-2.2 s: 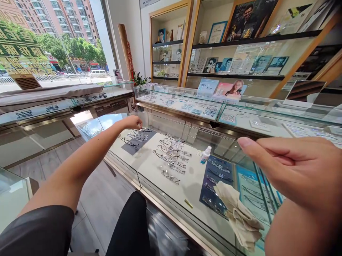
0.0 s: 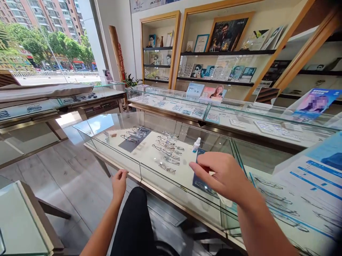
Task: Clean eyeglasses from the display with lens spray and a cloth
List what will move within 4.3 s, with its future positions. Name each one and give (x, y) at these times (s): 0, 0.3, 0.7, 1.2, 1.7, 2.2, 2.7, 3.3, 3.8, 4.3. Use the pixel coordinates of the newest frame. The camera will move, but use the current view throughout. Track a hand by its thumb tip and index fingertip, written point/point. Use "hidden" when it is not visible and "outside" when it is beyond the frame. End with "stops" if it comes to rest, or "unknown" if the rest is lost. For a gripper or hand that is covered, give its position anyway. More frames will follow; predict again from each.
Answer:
white glass-fronted drawer, empty: (111, 161) (111, 161) (111, 161) (111, 161) (111, 172) (106, 181) (101, 185) stops
white glass-fronted drawer with blue leaflet: (179, 199) (179, 199) (179, 199) (179, 199) (175, 222) (173, 233) (166, 240) stops
left hand: (126, 171)/(127, 174) (133, 177)/(131, 179) (140, 177)/(139, 179) (139, 179)/(137, 181) (133, 190)/(131, 192) (122, 208)/(121, 210) (119, 197)/(123, 194) (150, 186)/(151, 185) (150, 184)/(155, 190) (150, 185)/(153, 190)
right hand: (193, 165)/(211, 179) (191, 180)/(194, 183) (192, 184)/(193, 178) (193, 183)/(194, 179) (197, 209)/(196, 210) (158, 210)/(159, 212) (146, 195)/(146, 199) (143, 203)/(142, 202) (142, 206)/(142, 206) (141, 205)/(139, 202)

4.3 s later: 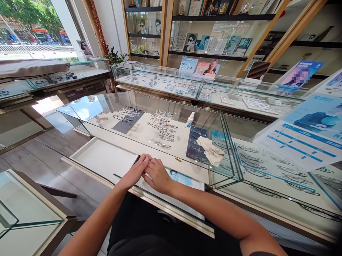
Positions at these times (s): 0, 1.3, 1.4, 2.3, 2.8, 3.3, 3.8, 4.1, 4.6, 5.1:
left hand: (149, 157)/(152, 162) (131, 148)/(130, 151) (128, 149)/(127, 152) (113, 150)/(112, 149) (115, 149)/(112, 150) (119, 153)/(115, 151) (119, 155)/(115, 151) (114, 154)/(113, 149) (91, 156)/(93, 152) (97, 156)/(102, 151)
right hand: (142, 174)/(140, 172) (124, 161)/(124, 162) (120, 162)/(120, 163) (103, 158)/(102, 159) (104, 159)/(104, 160) (105, 161)/(103, 161) (106, 161)/(104, 162) (103, 162)/(103, 162) (160, 126)/(161, 127) (158, 127)/(158, 129)

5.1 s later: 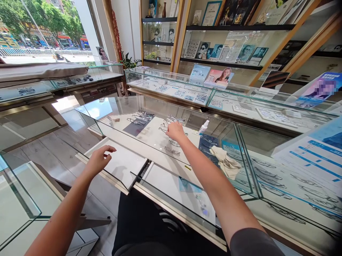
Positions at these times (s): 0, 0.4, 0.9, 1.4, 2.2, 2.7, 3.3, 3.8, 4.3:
thin metal-framed eyeglasses: (167, 131) (152, 138) (152, 155) (152, 138) (150, 138) (152, 138) (151, 138) (150, 139) (154, 140)
left hand: (111, 156)/(115, 152) (113, 156)/(118, 152) (114, 155)/(117, 153) (116, 154)/(118, 154) (119, 152)/(120, 153) (120, 151)/(120, 152) stops
right hand: (169, 132)/(169, 134) (159, 144)/(160, 144) (157, 159)/(156, 161) (156, 141)/(155, 143) (152, 141)/(152, 142) (153, 139)/(154, 140) (154, 140)/(152, 142) (152, 140)/(151, 141) (144, 156)/(144, 159)

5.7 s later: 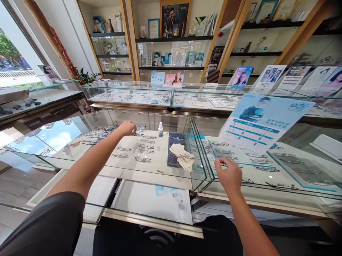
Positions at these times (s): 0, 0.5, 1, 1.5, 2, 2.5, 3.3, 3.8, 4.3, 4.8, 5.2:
thin metal-framed eyeglasses: (138, 133) (132, 140) (126, 188) (130, 169) (131, 148) (130, 144) (130, 144) (130, 144) (131, 144) (127, 145) (127, 145)
left hand: (133, 134)/(134, 133) (127, 140)/(128, 141) (116, 186)/(118, 190) (127, 166)/(127, 169) (127, 147)/(128, 149) (126, 145)/(127, 147) (130, 145)/(130, 146) (130, 146)/(130, 146) (131, 145)/(132, 144) (130, 149)/(127, 153) (132, 182)/(128, 182)
right hand: (217, 160)/(217, 164) (220, 161)/(220, 164) (219, 162)/(220, 164) (221, 162)/(223, 165) (225, 164)/(225, 168) (226, 164)/(226, 168) (227, 164)/(227, 168) (226, 162)/(226, 169) (226, 164)/(226, 170) (225, 163)/(226, 169) (222, 162)/(223, 168)

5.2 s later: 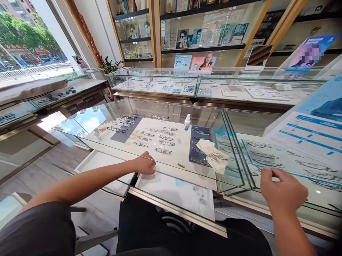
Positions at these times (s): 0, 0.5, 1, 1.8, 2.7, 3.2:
thin dark-rimmed eyeglasses: (160, 117) (160, 117) (160, 117) (159, 119) (149, 175) (152, 150)
left hand: (153, 171)/(148, 170) (153, 143)/(165, 150) (153, 119)/(158, 119) (157, 123)/(157, 122) (145, 181)/(145, 178) (155, 161)/(153, 152)
right hand: (267, 169)/(266, 176) (264, 167)/(265, 178) (265, 167)/(262, 172) (267, 167)/(264, 162) (273, 172)/(271, 160) (272, 171)/(271, 162)

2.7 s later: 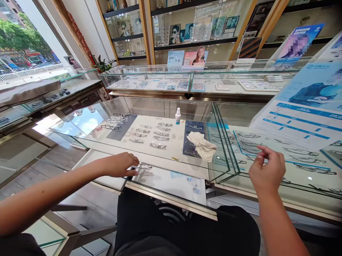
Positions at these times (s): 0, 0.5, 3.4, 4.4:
thin dark-rimmed eyeglasses: (142, 167) (146, 146) (146, 123) (146, 123)
left hand: (138, 173)/(139, 171) (149, 156)/(148, 148) (124, 151)/(117, 157) (114, 127)/(116, 126)

